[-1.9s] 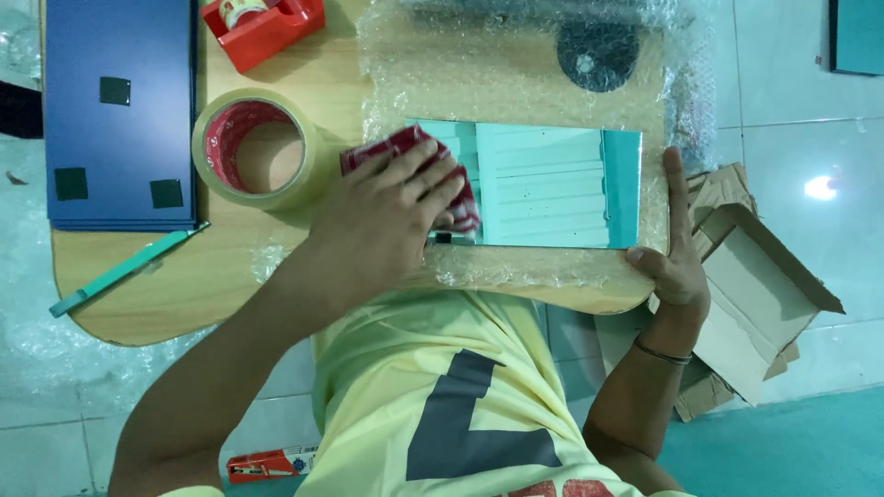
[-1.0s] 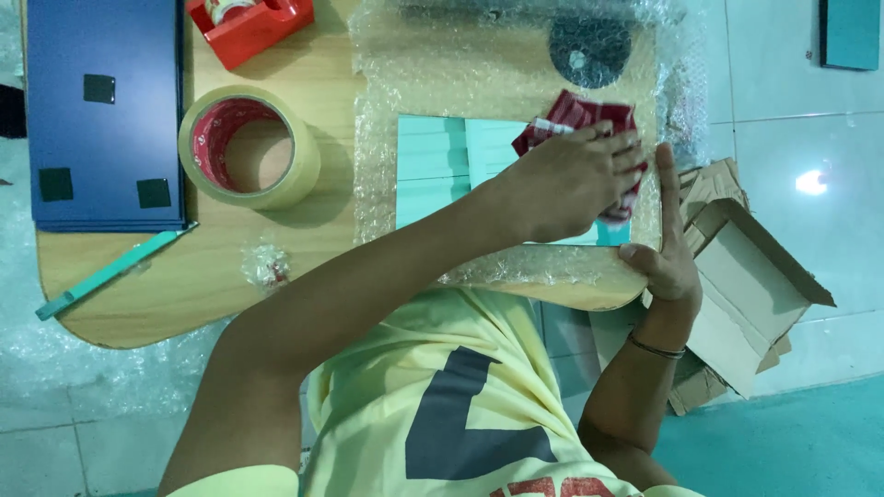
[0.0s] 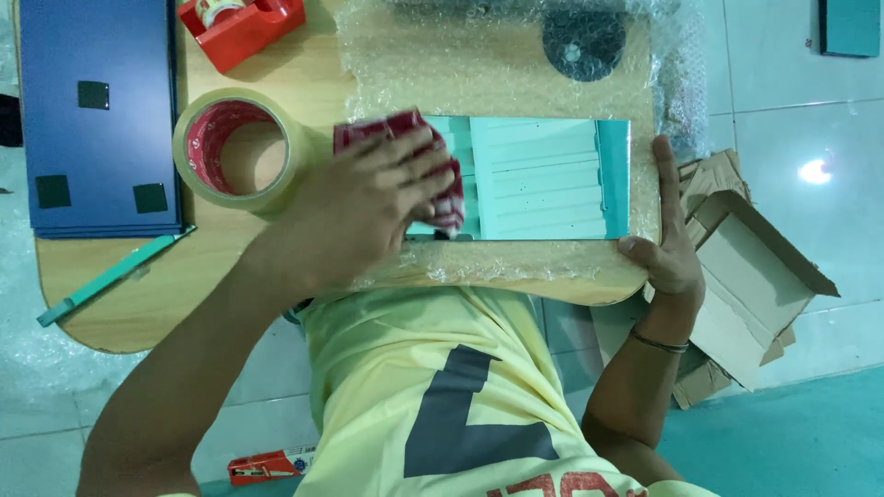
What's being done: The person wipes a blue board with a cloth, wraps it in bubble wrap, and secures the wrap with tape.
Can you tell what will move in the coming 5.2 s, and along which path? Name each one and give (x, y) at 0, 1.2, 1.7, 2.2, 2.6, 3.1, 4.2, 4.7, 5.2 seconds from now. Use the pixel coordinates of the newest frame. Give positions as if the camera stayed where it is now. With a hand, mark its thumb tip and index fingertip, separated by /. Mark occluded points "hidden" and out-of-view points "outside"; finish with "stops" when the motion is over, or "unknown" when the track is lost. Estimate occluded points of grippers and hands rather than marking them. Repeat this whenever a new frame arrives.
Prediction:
red and white checked cloth: (403, 166) (456, 153) (476, 164) (501, 172) (525, 153) (548, 133) (584, 148) (538, 139) (494, 130)
left hand: (412, 210)/(447, 171) (463, 200)/(496, 196) (502, 215)/(521, 203) (535, 221)/(547, 206) (556, 188)/(568, 182) (582, 161)/(594, 158) (612, 181)/(616, 189) (565, 177)/(577, 175) (520, 179)/(538, 174)
right hand: (623, 256)/(654, 143) (625, 242)/(671, 142) (620, 242)/(668, 142) (620, 243)/(668, 144) (621, 242)/(672, 141) (624, 241)/(674, 146) (622, 240)/(671, 145) stops

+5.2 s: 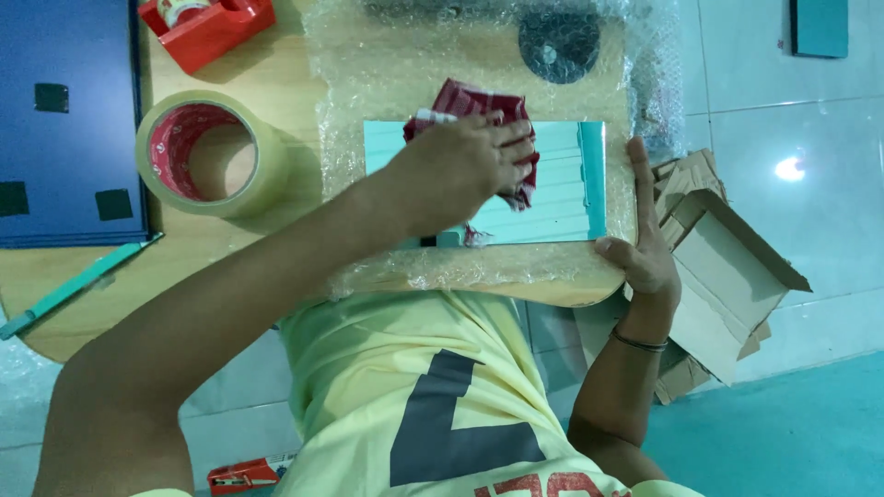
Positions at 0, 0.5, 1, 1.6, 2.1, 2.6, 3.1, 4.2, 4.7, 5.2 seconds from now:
red and white checked cloth: (477, 134) (446, 130) (427, 143) (383, 125) (362, 162) (350, 204) (351, 200) outside (50, 154) (50, 154)
left hand: (503, 182)/(521, 177) (482, 179)/(499, 170) (437, 187)/(470, 181) (392, 178)/(427, 164) (381, 212)/(414, 208) (372, 241)/(388, 244) (376, 233)/(382, 228) (4, 50)/outside (163, 124)/(132, 79) (408, 242)/(409, 176)
right hand: (599, 241)/(645, 143) (603, 245)/(647, 143) (602, 242)/(647, 139) (609, 253)/(636, 146) (609, 243)/(650, 143) (613, 242)/(654, 145) (618, 241)/(661, 142) (624, 259)/(677, 152) (615, 270)/(639, 139) (587, 272)/(593, 133)

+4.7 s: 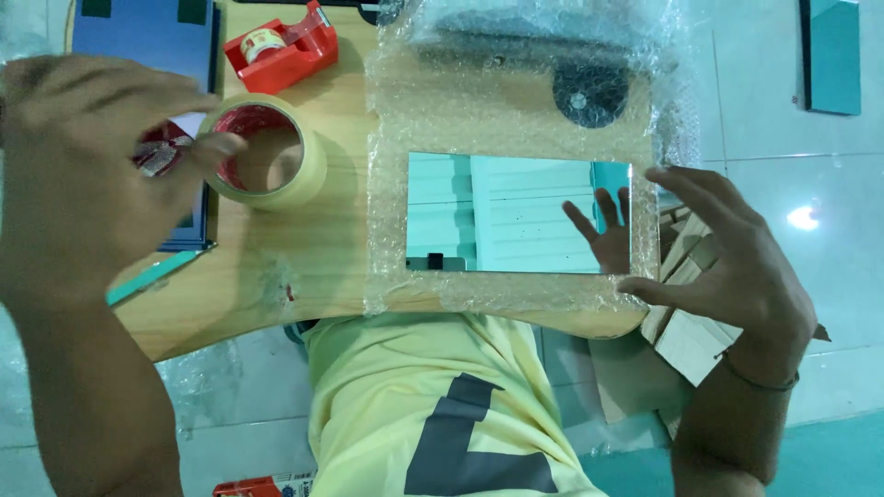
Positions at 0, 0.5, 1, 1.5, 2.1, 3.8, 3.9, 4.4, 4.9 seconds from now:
blue-backed mirror board: (518, 214) (518, 215) (516, 217) (519, 216) (523, 214) (667, 120) (672, 146) (581, 211) (551, 171)
left hand: (219, 140)/(199, 99) (434, 260)/(438, 198) (431, 281)/(459, 164) (433, 277)/(462, 168) (428, 275)/(462, 167) (517, 54)/(536, 84) (519, 96)/(457, 96) (514, 177)/(466, 143) (513, 265)/(537, 142)
right hand: (628, 297)/(652, 174) (601, 298)/(608, 167) (609, 296)/(602, 171) (617, 290)/(596, 162) (613, 290)/(601, 150) outside/(823, 72) (745, 67)/(651, 79) (714, 271)/(565, 136) (643, 278)/(581, 98)

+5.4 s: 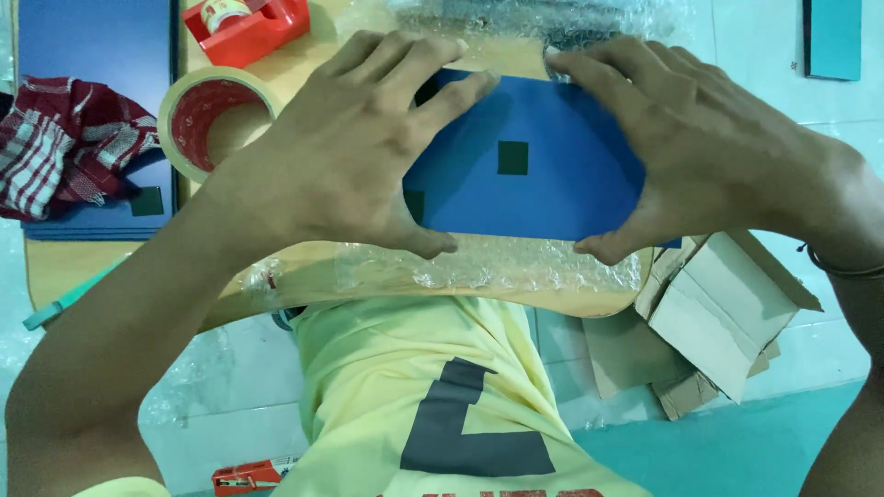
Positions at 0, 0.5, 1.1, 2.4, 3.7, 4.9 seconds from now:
blue-backed mirror board: (517, 157) (496, 173) (489, 175) (487, 179) (504, 180) (496, 183)
left hand: (449, 242)/(481, 71) (438, 250)/(464, 128) (437, 247)/(455, 132) (434, 251)/(452, 130) (359, 146)/(356, 46) (400, 248)/(439, 126)
right hand: (598, 264)/(563, 58) (565, 259)/(540, 79) (549, 257)/(528, 94) (595, 259)/(584, 102) (626, 269)/(613, 124) (618, 280)/(635, 128)

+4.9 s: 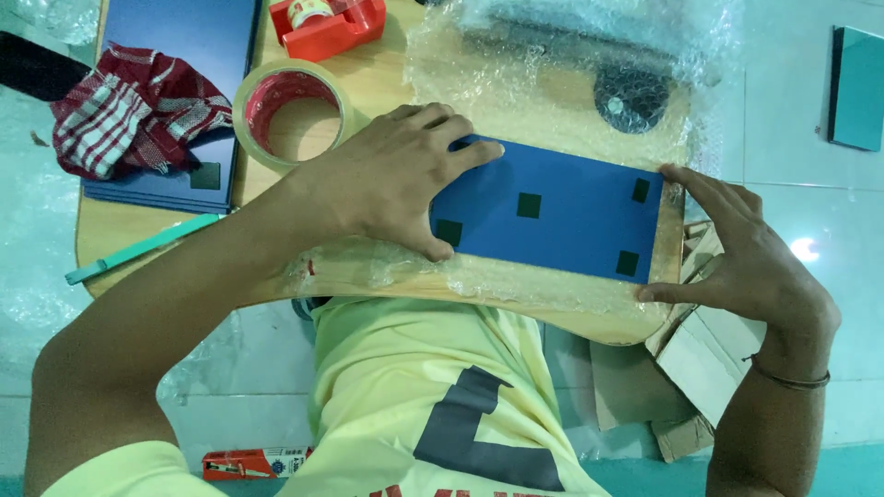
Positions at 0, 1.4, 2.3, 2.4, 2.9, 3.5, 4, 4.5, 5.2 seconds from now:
red and white checked cloth: (135, 115) (135, 115) (124, 84) (58, 43) (498, 193) (512, 202) (519, 292) (484, 222) (482, 220)
left hand: (439, 256)/(494, 148) (442, 247)/(484, 160) (103, 75)/(117, 48) (62, 30)/outside (522, 231)/(535, 212) (507, 218)/(522, 191) (502, 298)/(536, 282) (517, 246)/(519, 240) (513, 243)/(516, 237)
right hand: (641, 313)/(671, 173) (652, 313)/(675, 175) (614, 283)/(679, 180) (613, 280)/(684, 176) (608, 274)/(657, 183) (605, 273)/(649, 182) stops

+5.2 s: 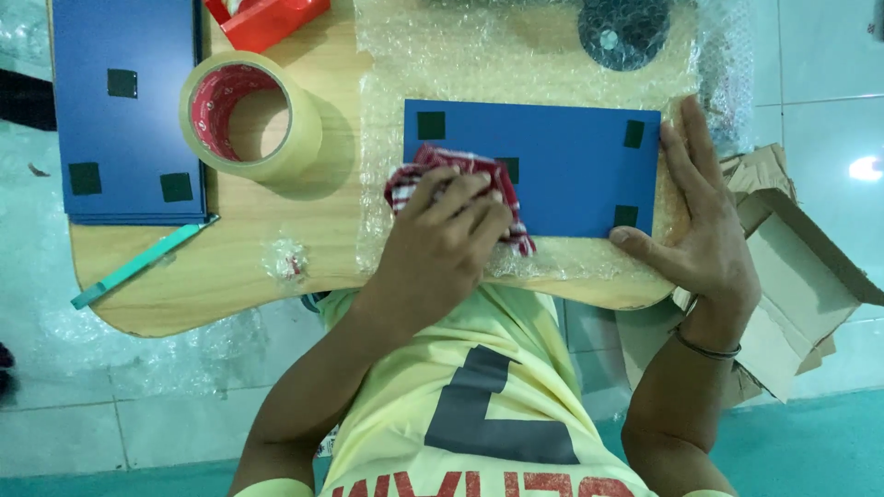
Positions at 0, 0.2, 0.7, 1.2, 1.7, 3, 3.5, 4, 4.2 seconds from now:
red and white checked cloth: (460, 196) (468, 208) (430, 173) (427, 125) (438, 190) (503, 118) (539, 159) (555, 176) (561, 199)
left hand: (496, 219)/(501, 210) (481, 219)/(495, 214) (447, 221)/(474, 195) (429, 116)/(440, 112) (412, 202)/(450, 197) (532, 155)/(552, 128) (546, 199)/(587, 169) (566, 223)/(607, 194) (563, 267)/(610, 224)

